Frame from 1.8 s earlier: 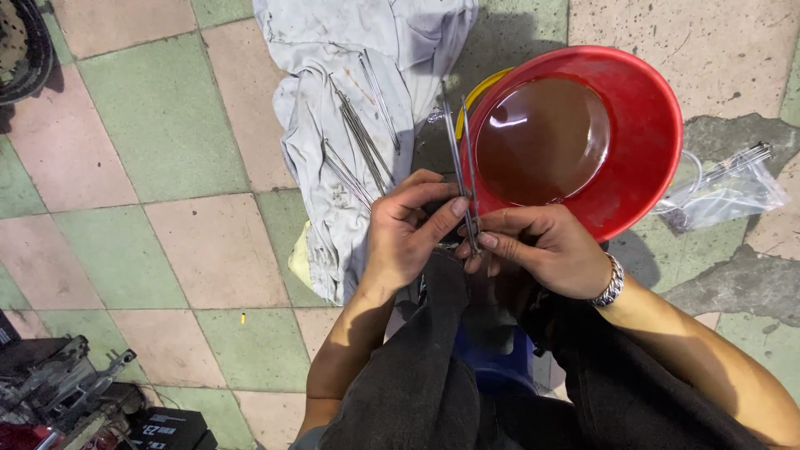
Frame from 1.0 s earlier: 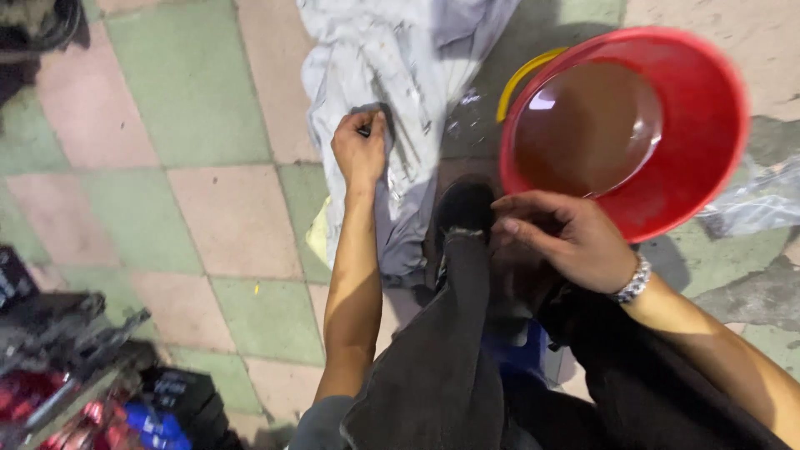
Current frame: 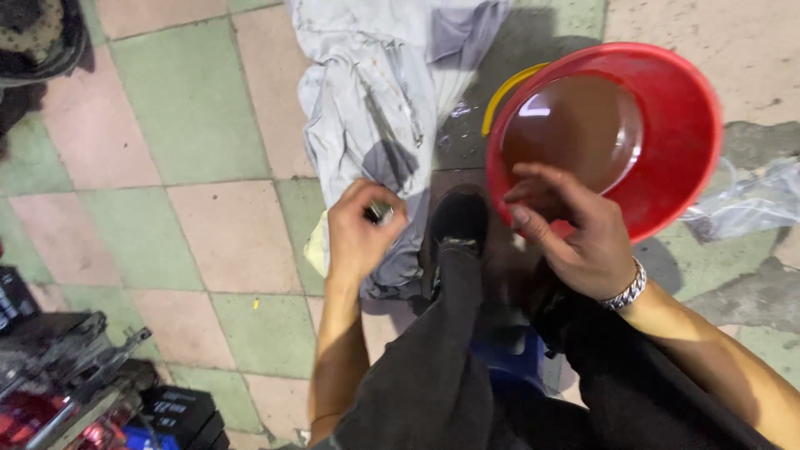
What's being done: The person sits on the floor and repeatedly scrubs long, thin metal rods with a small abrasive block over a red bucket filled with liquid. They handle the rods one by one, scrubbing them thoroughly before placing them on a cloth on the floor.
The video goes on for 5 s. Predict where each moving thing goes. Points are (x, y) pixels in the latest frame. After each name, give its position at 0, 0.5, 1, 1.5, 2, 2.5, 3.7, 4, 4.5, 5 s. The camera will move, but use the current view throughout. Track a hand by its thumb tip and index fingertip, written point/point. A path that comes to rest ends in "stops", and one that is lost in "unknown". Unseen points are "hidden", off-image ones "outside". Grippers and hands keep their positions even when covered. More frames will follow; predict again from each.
small dark folded abrasive block: (379, 212) (440, 210) (514, 208) (603, 205) (581, 178) (596, 191) (610, 185) (573, 146) (588, 175) (584, 167)
long thin metal rod: hidden (594, 198) (595, 177) (596, 156) (584, 157) (580, 150) (572, 133) (569, 145) (576, 141) (575, 137)
small bunch of thin metal rods: (372, 168) (388, 178) stops
left hand: (403, 206)/(396, 204) (561, 157)/(569, 156) (536, 138)/(538, 146) (615, 207)/(608, 186) (603, 176)/(583, 171) (624, 194)/(604, 193) (615, 187)/(602, 180) (576, 148)/(575, 142) (591, 180)/(588, 174) (590, 173)/(584, 161)
right hand: (518, 210)/(519, 162) (628, 244)/(613, 231) (591, 187)/(585, 188) (625, 220)/(606, 233) (614, 227)/(598, 230) (603, 225)/(598, 224) (590, 213)/(586, 228) (602, 206)/(583, 216) (599, 210)/(585, 229) (600, 212)/(595, 223)

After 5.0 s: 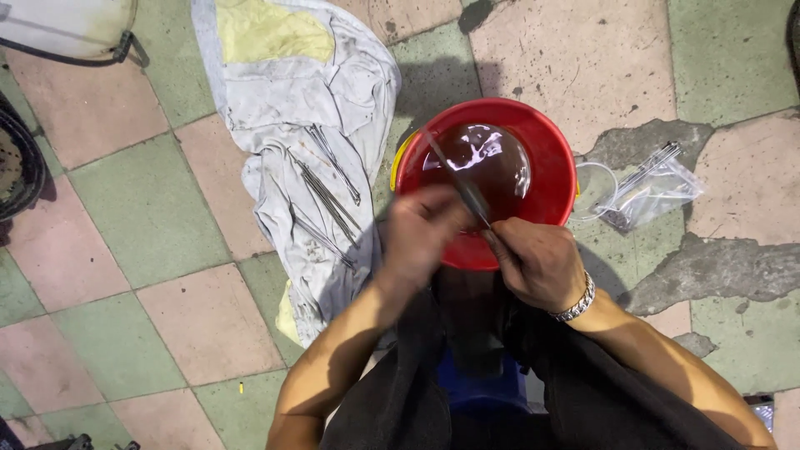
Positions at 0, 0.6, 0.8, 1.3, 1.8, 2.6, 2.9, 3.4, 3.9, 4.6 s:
small dark folded abrasive block: (471, 199) (465, 193) (410, 155) (451, 189) (449, 199) (466, 216) (461, 213) (411, 162) (473, 212) (422, 169)
long thin metal rod: (455, 177) (453, 181) (449, 193) (447, 186) (452, 198) (448, 187) (446, 188) (445, 195) (452, 186) (451, 198)
left hand: (476, 203)/(472, 194) (471, 200)/(465, 195) (414, 164)/(415, 161) (452, 198)/(456, 186) (455, 205)/(460, 196) (476, 214)/(475, 205) (472, 210)/(472, 205) (413, 165)/(415, 162) (476, 213)/(471, 205) (427, 180)/(428, 181)
right hand: (490, 233)/(492, 243) (490, 237)/(488, 243) (494, 231)/(491, 256) (503, 226)/(501, 256) (487, 231)/(484, 258) (487, 226)/(485, 253) (488, 228)/(484, 258) (481, 238)/(475, 244) (494, 238)/(494, 249) (491, 237)/(487, 268)

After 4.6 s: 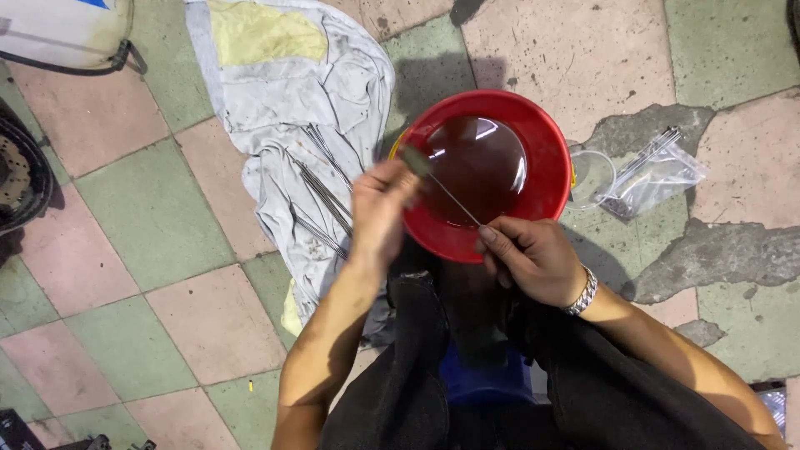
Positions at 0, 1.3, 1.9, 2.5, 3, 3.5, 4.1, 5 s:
small dark folded abrasive block: (415, 161) (395, 149) (391, 155) (393, 150) (446, 196) (463, 209) (399, 161) (444, 195)
long thin metal rod: (444, 189) (439, 186) (434, 186) (436, 185) (431, 183) (429, 182) (435, 186) (430, 178)
left hand: (420, 172)/(421, 173) (409, 157)/(408, 154) (414, 173)/(414, 171) (405, 156)/(405, 156) (455, 202)/(455, 188) (467, 205)/(466, 206) (406, 166)/(403, 161) (451, 196)/(456, 184)
right hand: (484, 226)/(481, 257) (487, 217)/(493, 249) (482, 219)/(482, 253) (481, 223)/(486, 233) (480, 222)/(479, 228) (480, 221)/(477, 211) (482, 226)/(477, 228) (479, 221)/(477, 234)

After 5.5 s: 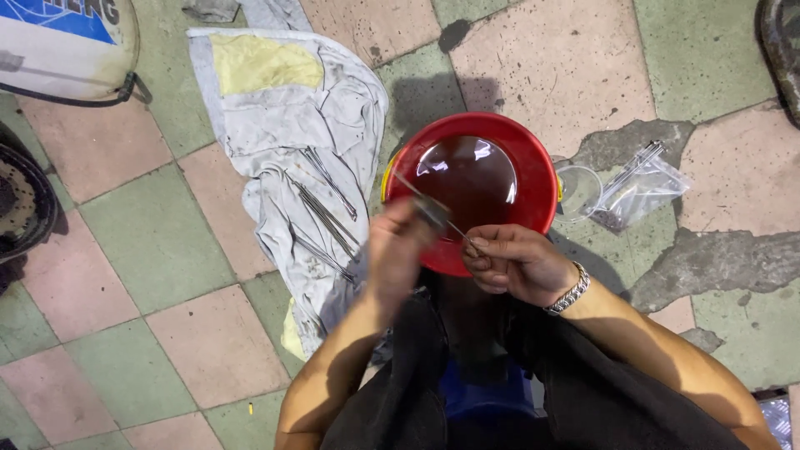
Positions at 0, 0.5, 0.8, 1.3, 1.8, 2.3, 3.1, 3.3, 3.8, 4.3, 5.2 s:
small dark folded abrasive block: (431, 211) (388, 176) (392, 171) (455, 214) (418, 184) (438, 215) (380, 178) (443, 219) (410, 196) (410, 186) (359, 168)
long thin metal rod: (428, 204) (427, 206) (432, 201) (436, 191) (427, 190) (423, 200) (422, 206) (417, 194) (418, 197) (432, 202) (512, 214)
left hand: (439, 217)/(442, 206) (399, 182)/(401, 183) (402, 180)/(403, 188) (462, 211)/(459, 208) (424, 186)/(419, 184) (444, 212)/(448, 212) (390, 182)/(390, 182) (450, 220)/(449, 208) (419, 198)/(417, 205) (422, 194)/(417, 203) (361, 168)/(366, 168)
right hand: (476, 241)/(471, 251) (472, 243)/(475, 252) (474, 238)/(478, 237) (472, 230)/(467, 232) (476, 231)/(471, 238) (470, 234)/(468, 253) (469, 234)/(471, 257) (472, 228)/(467, 252) (473, 228)/(472, 249) (478, 230)/(473, 252) (541, 244)/(554, 254)

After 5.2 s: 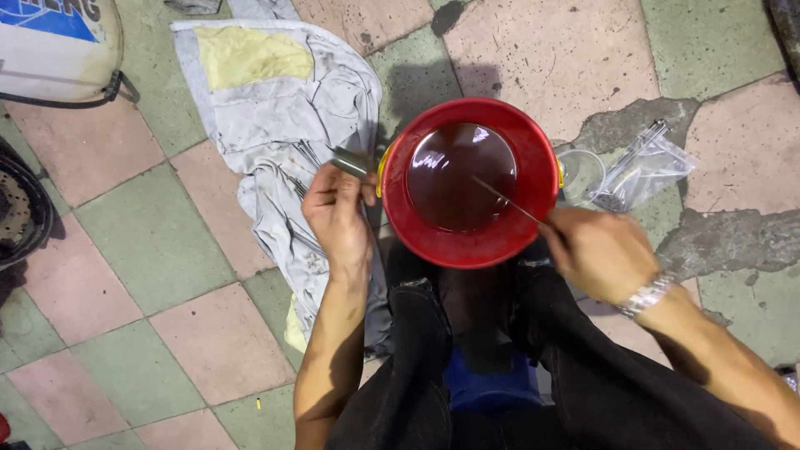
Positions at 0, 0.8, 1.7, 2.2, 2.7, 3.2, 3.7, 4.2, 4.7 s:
small dark folded abrasive block: (350, 162) (426, 197) (433, 202) (299, 234) (258, 263) (264, 265) (287, 266) (303, 260) (299, 266)
long thin metal rod: (510, 202) (466, 183) (425, 201) (347, 193) (306, 189) stops
long thin metal rod: hidden hidden hidden hidden hidden (327, 195) (307, 221) (291, 234) (281, 239)
left hand: (352, 163)/(358, 162) (421, 196)/(417, 189) (427, 209)/(418, 199) (301, 242)/(297, 245) (260, 270)/(257, 275) (266, 273)/(263, 275) (288, 274)/(286, 275) (299, 264)/(292, 259) (294, 275)/(289, 267)
right hand: (541, 232)/(555, 241) (513, 229)/(507, 238) (477, 239)/(474, 240) (351, 253)/(353, 245) (327, 198)/(342, 170) (330, 248)/(337, 244) (336, 266)/(335, 262) (328, 282)/(328, 276) (321, 288)/(321, 291)

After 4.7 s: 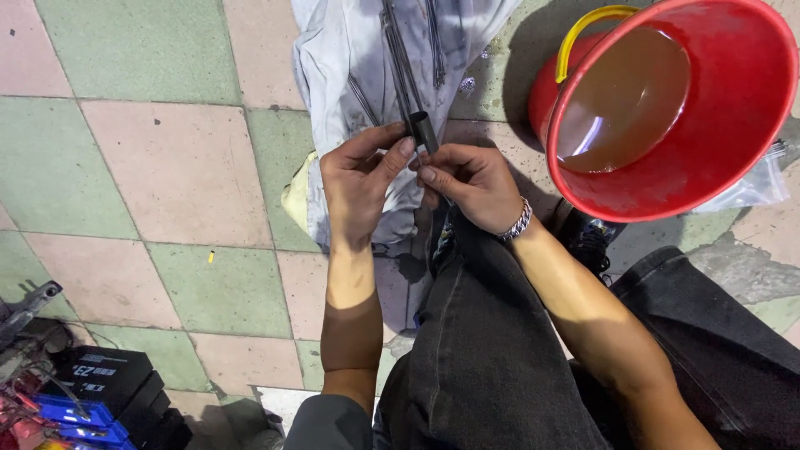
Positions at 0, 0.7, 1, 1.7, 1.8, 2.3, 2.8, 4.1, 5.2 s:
small dark folded abrasive block: (424, 131) (593, 73) (701, 158) (670, 104) (729, 122) (718, 146) outside (658, 76) (674, 121)
long thin metal rod: (405, 81) (591, 71) (747, 139) (720, 80) (707, 76) (724, 65) (684, 87) (670, 106) (676, 110)
left hand: (413, 141)/(407, 127) (590, 73)/(592, 49) (703, 136)/(688, 139) (651, 101)/(644, 88) (717, 115)/(704, 107) (707, 142)/(701, 121) outside (639, 107)/(649, 96) (652, 142)/(665, 141)
right hand: (420, 171)/(417, 173) (604, 186)/(594, 201) outside/(789, 111) (706, 216)/(673, 214) (691, 206)/(659, 209) (686, 182)/(661, 203) (697, 194)/(677, 228) (681, 191)/(660, 217) (684, 188)/(656, 230)

